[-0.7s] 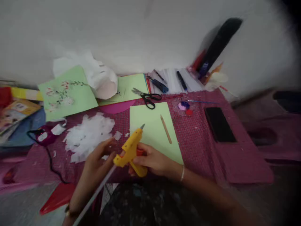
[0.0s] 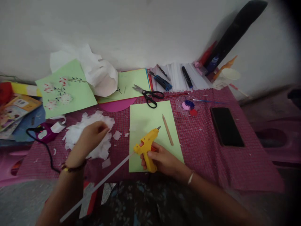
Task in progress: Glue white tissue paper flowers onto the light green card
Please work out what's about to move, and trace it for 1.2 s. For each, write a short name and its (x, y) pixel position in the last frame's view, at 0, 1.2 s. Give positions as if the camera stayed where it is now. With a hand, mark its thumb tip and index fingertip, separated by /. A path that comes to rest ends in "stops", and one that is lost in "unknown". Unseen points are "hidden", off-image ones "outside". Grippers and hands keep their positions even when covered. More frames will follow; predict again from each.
left hand: (109, 129)/(107, 132) (83, 133)/(86, 132)

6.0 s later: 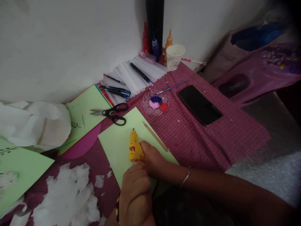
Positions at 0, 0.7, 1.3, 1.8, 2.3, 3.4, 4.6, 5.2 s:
yellow hot glue gun with glue stick: (135, 148) (134, 149) (128, 151) (130, 151) (133, 148) (128, 155) (141, 143) (149, 131)
left hand: (155, 215)/(147, 210) (150, 205)/(141, 210) (124, 187)/(116, 180) (126, 204)/(135, 220) (136, 200)/(138, 225) (125, 203)/outside (141, 202)/(153, 221) (152, 178)/(150, 184)
right hand: (137, 161)/(138, 152) (139, 160)/(138, 154) (135, 162)/(134, 154) (139, 158)/(135, 150) (137, 157)/(139, 149) (128, 169)/(135, 158) (139, 152)/(139, 150) (145, 138)/(154, 139)

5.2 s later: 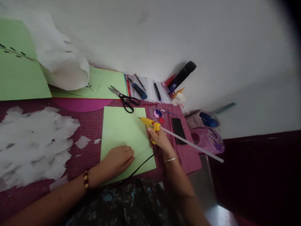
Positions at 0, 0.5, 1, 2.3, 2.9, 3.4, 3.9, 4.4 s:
left hand: (136, 158)/(131, 162) (133, 157)/(129, 160) (133, 157)/(130, 160) (134, 150)/(130, 154) (133, 143)/(133, 144) stops
right hand: (147, 128)/(149, 133) (148, 130)/(150, 132) (147, 130)/(149, 133) (147, 128)/(149, 127) stops

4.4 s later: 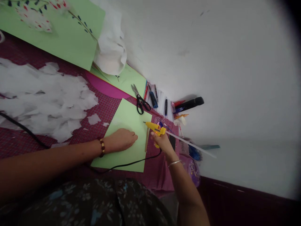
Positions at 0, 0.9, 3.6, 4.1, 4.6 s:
left hand: (133, 141)/(131, 141) (133, 140)/(131, 140) (165, 145)/(166, 144) unknown
right hand: (151, 132)/(152, 133) (148, 134)/(151, 136) (156, 136)/(152, 138) (159, 138)/(153, 137) (150, 134)/(151, 138)

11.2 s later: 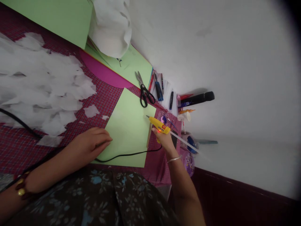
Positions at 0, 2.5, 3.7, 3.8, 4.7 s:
wooden pencil: (150, 134) (150, 134) (149, 128) (148, 128) (144, 115)
small white tissue paper square: (91, 111) (91, 111) (106, 99) (106, 100) (143, 115)
right hand: (152, 128)/(154, 129) (146, 134)/(143, 128) (150, 134)/(150, 133) (150, 134)/(150, 134) (138, 122)/(138, 116)

